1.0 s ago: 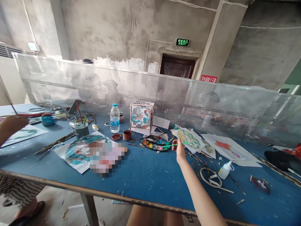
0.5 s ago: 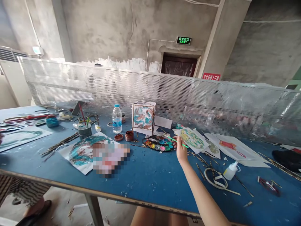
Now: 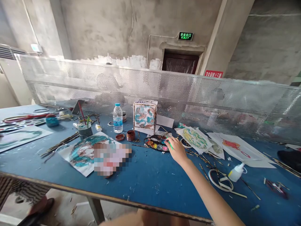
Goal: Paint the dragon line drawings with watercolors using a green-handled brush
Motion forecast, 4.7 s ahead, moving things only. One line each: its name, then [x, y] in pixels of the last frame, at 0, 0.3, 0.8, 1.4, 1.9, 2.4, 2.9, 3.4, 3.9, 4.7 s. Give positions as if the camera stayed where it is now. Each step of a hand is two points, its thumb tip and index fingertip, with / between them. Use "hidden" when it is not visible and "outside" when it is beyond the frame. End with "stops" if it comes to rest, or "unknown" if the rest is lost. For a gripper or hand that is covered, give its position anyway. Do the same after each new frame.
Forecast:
green-handled paintbrush: [170, 144] [178, 141] [181, 146] [177, 144] [177, 142] [180, 141] [177, 143] [174, 143] [175, 140] [194, 163]
left hand: [132, 196]/[136, 192] [120, 156]/[118, 151] [115, 173]/[102, 159] [129, 151]/[126, 145] [149, 138]/[147, 137] [157, 142]/[150, 136] [156, 148]/[148, 133] [156, 146]/[147, 133] [160, 146]/[154, 131] [161, 147]/[157, 135]
right hand: [165, 141]/[165, 142] [175, 140]/[173, 141] [178, 143]/[175, 145] [174, 141]/[172, 141] [175, 140]/[174, 142] [177, 138]/[174, 139] [175, 140]/[172, 140] [172, 146]/[173, 142] [171, 142]/[173, 138] [187, 169]/[189, 165]

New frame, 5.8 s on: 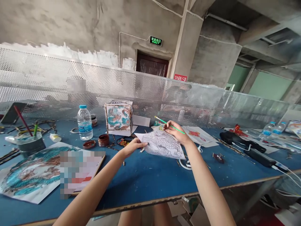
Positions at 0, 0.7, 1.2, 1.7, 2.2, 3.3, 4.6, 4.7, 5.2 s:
green-handled paintbrush: [170, 125] [177, 133] [176, 137] [175, 138] hidden [177, 135] [167, 140] stops
black-and-white dragon line drawing: [161, 144] [147, 129] [154, 133] [152, 141] [150, 133] [158, 148] [142, 177] stops
left hand: [148, 144]/[149, 140] [138, 135]/[138, 136] [134, 129]/[139, 131] [142, 136]/[142, 139] [139, 134]/[139, 135] [137, 134]/[142, 139] [142, 158]/[143, 152] stops
right hand: [166, 131]/[169, 128] [170, 129]/[173, 131] [167, 134]/[168, 128] [165, 135]/[167, 134] unknown

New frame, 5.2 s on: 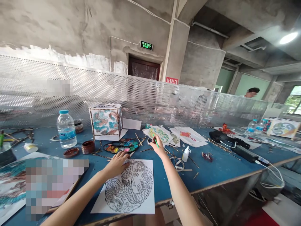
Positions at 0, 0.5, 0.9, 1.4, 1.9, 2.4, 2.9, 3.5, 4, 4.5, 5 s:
green-handled paintbrush: [156, 141] [158, 140] [147, 145] [157, 139] [153, 139] [150, 139] [146, 136] [142, 136] [148, 134] [143, 134] [143, 136]
left hand: [129, 162]/[130, 158] [126, 164]/[125, 160] [125, 164]/[125, 161] [127, 161]/[129, 156] [125, 162]/[128, 161] [124, 165]/[127, 163] [106, 164]/[106, 160] [121, 163]/[122, 163] [121, 166]/[122, 166] [121, 167]/[122, 166] [116, 148]/[119, 147]
right hand: [151, 143]/[153, 141] [152, 139]/[154, 138] [149, 139]/[148, 142] [153, 138]/[153, 138] [152, 137]/[150, 139] [150, 137]/[148, 138] [149, 134]/[147, 135] [143, 135]/[140, 136] [149, 135]/[145, 135] [147, 136]/[143, 135] [146, 137]/[142, 136]

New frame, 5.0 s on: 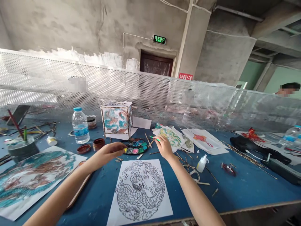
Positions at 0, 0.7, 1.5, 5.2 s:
green-handled paintbrush: [153, 137] [155, 140] [153, 137] [14, 126]
left hand: [124, 151]/[127, 148] [124, 191]/[132, 164] [125, 190]/[130, 162] [20, 129]/[19, 127]
right hand: [156, 139]/[152, 138] [155, 140]/[151, 140] [155, 139]/[151, 138] [166, 140]/[164, 140]

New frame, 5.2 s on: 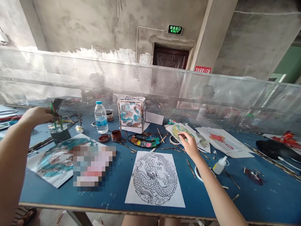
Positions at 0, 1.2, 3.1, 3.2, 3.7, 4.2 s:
green-handled paintbrush: [53, 114] hidden [163, 133] [162, 132] [164, 132] [162, 134]
right hand: [180, 136]/[178, 136] [181, 136]/[178, 135] [161, 131]/[160, 134] stops

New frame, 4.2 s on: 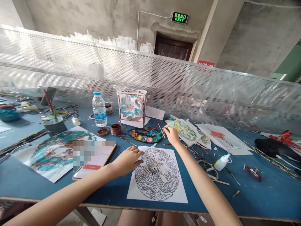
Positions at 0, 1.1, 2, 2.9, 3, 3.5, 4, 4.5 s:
green-handled paintbrush: [164, 129] [167, 128] [163, 141] [158, 141] stops
left hand: [143, 161]/[145, 155] [145, 158]/[144, 155] [136, 152]/[140, 150] [141, 157]/[140, 150] stops
right hand: [164, 127]/[163, 129] [165, 127]/[164, 130] [160, 140]/[159, 143] [157, 138]/[156, 142] stops

